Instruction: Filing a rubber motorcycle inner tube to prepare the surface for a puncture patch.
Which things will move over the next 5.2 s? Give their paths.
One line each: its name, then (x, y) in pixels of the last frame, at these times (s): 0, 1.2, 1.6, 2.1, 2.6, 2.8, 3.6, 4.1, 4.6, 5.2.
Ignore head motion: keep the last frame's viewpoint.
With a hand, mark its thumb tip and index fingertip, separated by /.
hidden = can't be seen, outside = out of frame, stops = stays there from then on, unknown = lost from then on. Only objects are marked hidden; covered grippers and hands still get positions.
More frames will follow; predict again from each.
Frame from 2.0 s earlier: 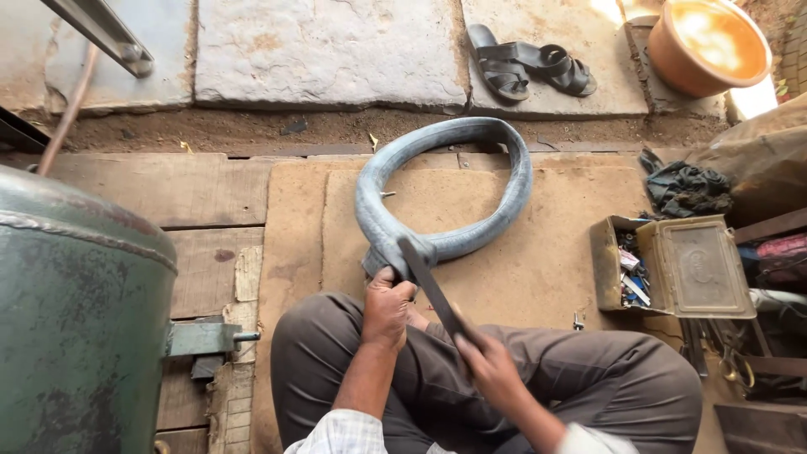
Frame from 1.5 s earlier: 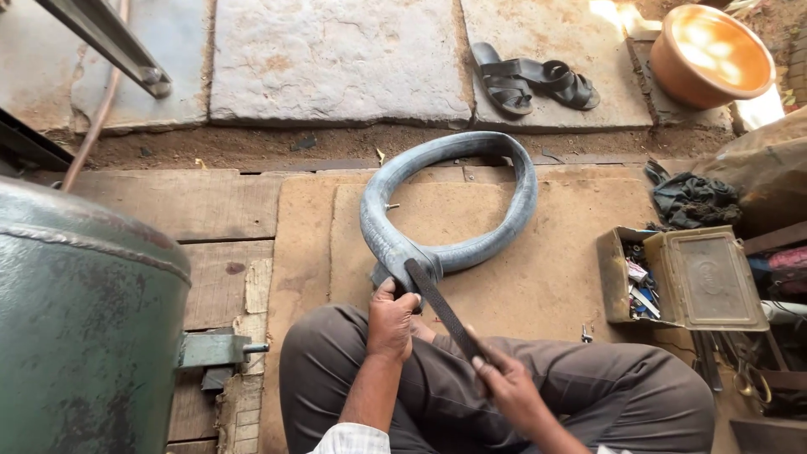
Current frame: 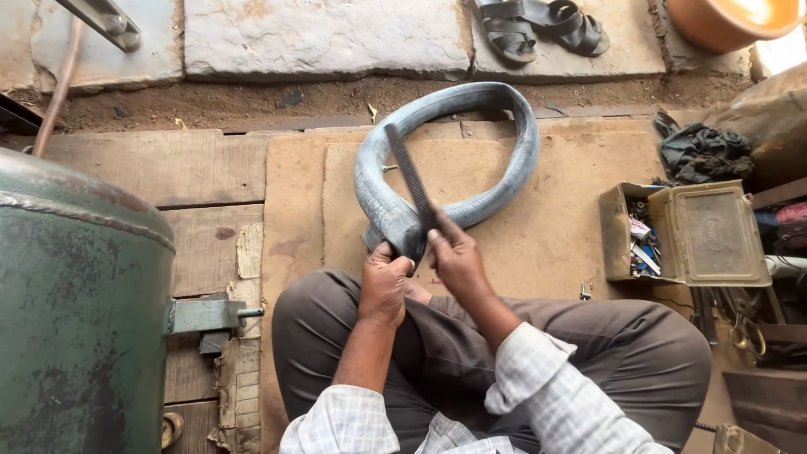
long metal hand file: (414, 184) (412, 181) (429, 252) (423, 258) (445, 290) (407, 210) (425, 214) (411, 180) (403, 201) (408, 187)
right hand: (429, 239)/(430, 206) (429, 239)/(432, 206) (455, 296)/(455, 270) (453, 310)/(447, 280) (478, 334)/(468, 305) (432, 260)/(428, 235) (454, 266)/(449, 238) (433, 237)/(431, 211) (428, 248)/(424, 220) (430, 237)/(426, 209)

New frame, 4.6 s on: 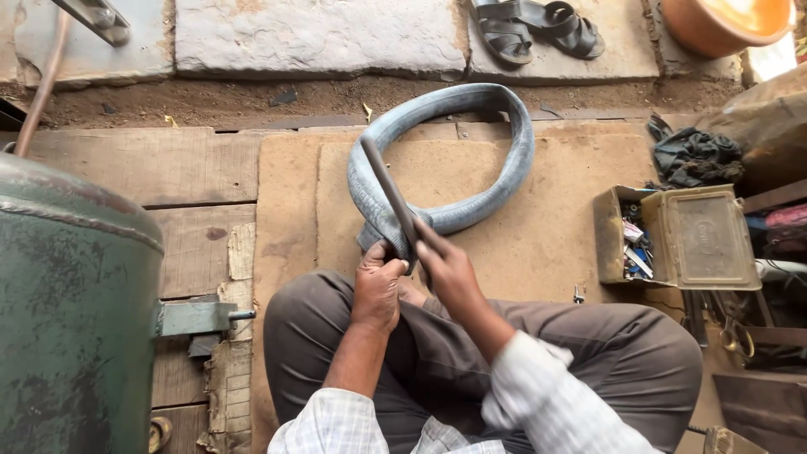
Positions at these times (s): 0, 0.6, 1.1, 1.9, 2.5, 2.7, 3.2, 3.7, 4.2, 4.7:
long metal hand file: (393, 199) (398, 185) (408, 226) (407, 177) (405, 178) (429, 258) (424, 208) (437, 250) (439, 250) (440, 290)
left hand: (405, 260)/(408, 238) (407, 265)/(412, 241) (404, 261)/(411, 241) (402, 264)/(408, 240) (399, 262)/(403, 236) (399, 255)/(403, 235) (401, 256)/(389, 223) (406, 261)/(394, 219) (413, 268)/(405, 242) (411, 267)/(410, 250)
right hand: (418, 247)/(414, 219) (420, 236)/(416, 208) (435, 283)/(432, 251) (427, 235)/(424, 208) (426, 233)/(426, 205) (465, 311)/(459, 281) (451, 265)/(447, 235) (471, 305)/(463, 272) (468, 301)/(461, 271) (472, 336)/(463, 303)

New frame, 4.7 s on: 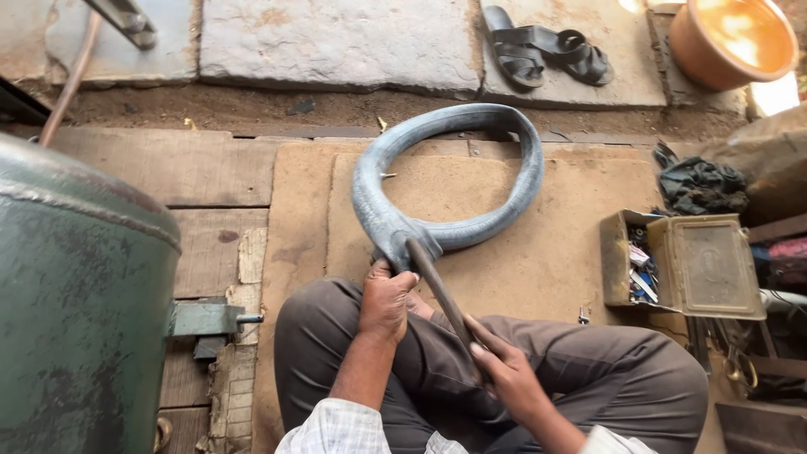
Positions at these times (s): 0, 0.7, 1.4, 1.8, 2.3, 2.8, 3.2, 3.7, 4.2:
long metal hand file: (444, 298) (410, 233) (399, 203) (435, 279) (439, 275) (429, 232) (395, 200) (408, 230) (434, 273)
left hand: (416, 275)/(416, 258) (412, 274)/(412, 252) (409, 269)/(409, 247) (407, 266)/(407, 243) stops
right hand: (474, 344)/(466, 312) (435, 290)/(431, 262) (423, 254)/(419, 227) (464, 328)/(458, 300) (466, 325)/(462, 293) (457, 282)/(453, 253) (422, 250)/(418, 222) (434, 277)/(429, 248) (462, 329)/(456, 301)

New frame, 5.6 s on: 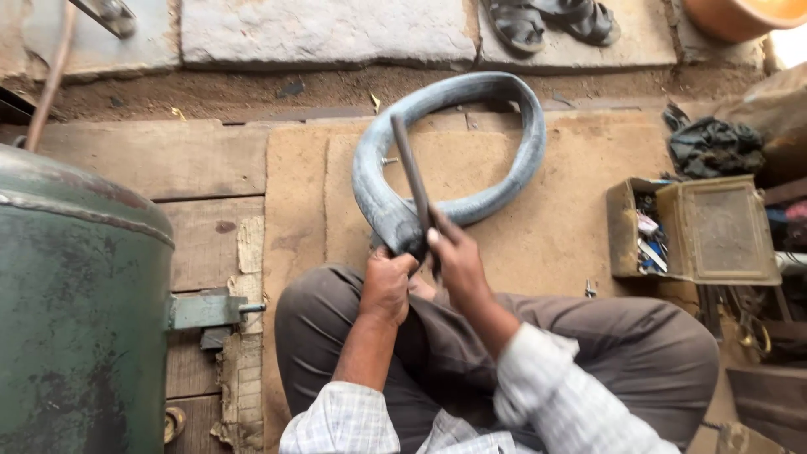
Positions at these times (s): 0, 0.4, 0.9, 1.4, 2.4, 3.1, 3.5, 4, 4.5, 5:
long metal hand file: (415, 179) (435, 249) (445, 277) (441, 251) (427, 169) (435, 204) (410, 203) (425, 244) (440, 269) (431, 242)
right hand: (432, 235)/(429, 205) (459, 307)/(454, 277) (470, 326)/(465, 301) (471, 305)/(465, 274) (441, 230)/(438, 201) (456, 256)/(451, 225) (433, 256)/(431, 223) (451, 294)/(446, 260) (479, 326)/(470, 293) (467, 294)/(458, 263)

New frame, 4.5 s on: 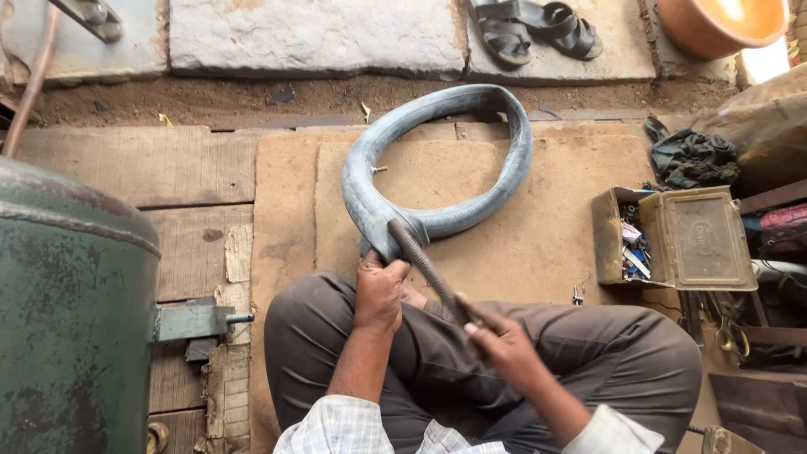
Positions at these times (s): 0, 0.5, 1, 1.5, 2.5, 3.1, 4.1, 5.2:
grey rubber inner tube: (449, 221) (446, 226) (463, 224) (457, 225) (465, 224) (465, 228) (460, 224) (467, 223)
long metal hand file: (431, 275) (423, 248) (417, 200) (400, 200) (432, 262) (434, 268) (431, 208) (411, 187)
right hand: (470, 331)/(461, 299) (459, 299)/(449, 269) (441, 254)/(435, 223) (429, 252)/(424, 222) (464, 313)/(454, 281) (469, 321)/(460, 289) (455, 262)/(452, 234) (434, 247)/(429, 217)

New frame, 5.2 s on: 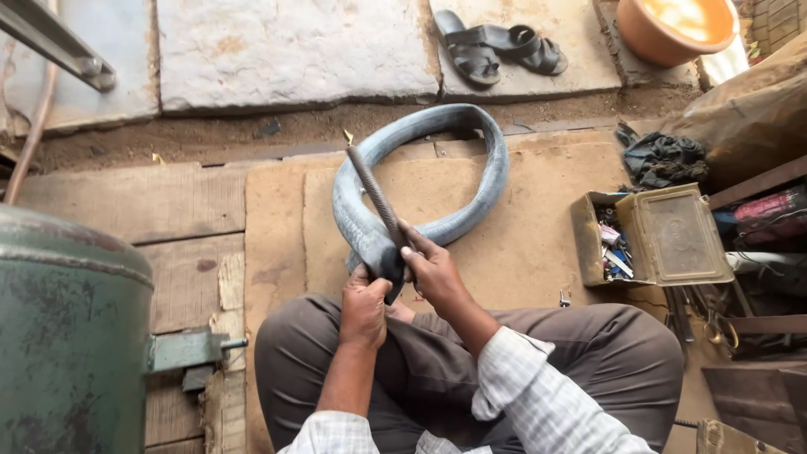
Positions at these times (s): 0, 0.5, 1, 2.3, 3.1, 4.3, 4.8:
grey rubber inner tube: (436, 232) (429, 235) (427, 233) (426, 234) (439, 231) (463, 227) (460, 226)
long metal hand file: (378, 202) (380, 230) (404, 271) (390, 248) (390, 205) (389, 220) (394, 238)
left hand: (387, 282)/(390, 256) (385, 280)/(389, 257) (386, 280)/(391, 250) (387, 282)/(393, 261) (389, 282)/(393, 261) (409, 274)/(417, 274) (434, 280)/(428, 292)
right hand: (405, 258)/(399, 230) (406, 273)/(401, 249) (435, 317)/(428, 286) (419, 296)/(414, 266) (408, 250)/(411, 223) (413, 251)/(405, 239) (430, 266)/(423, 266)

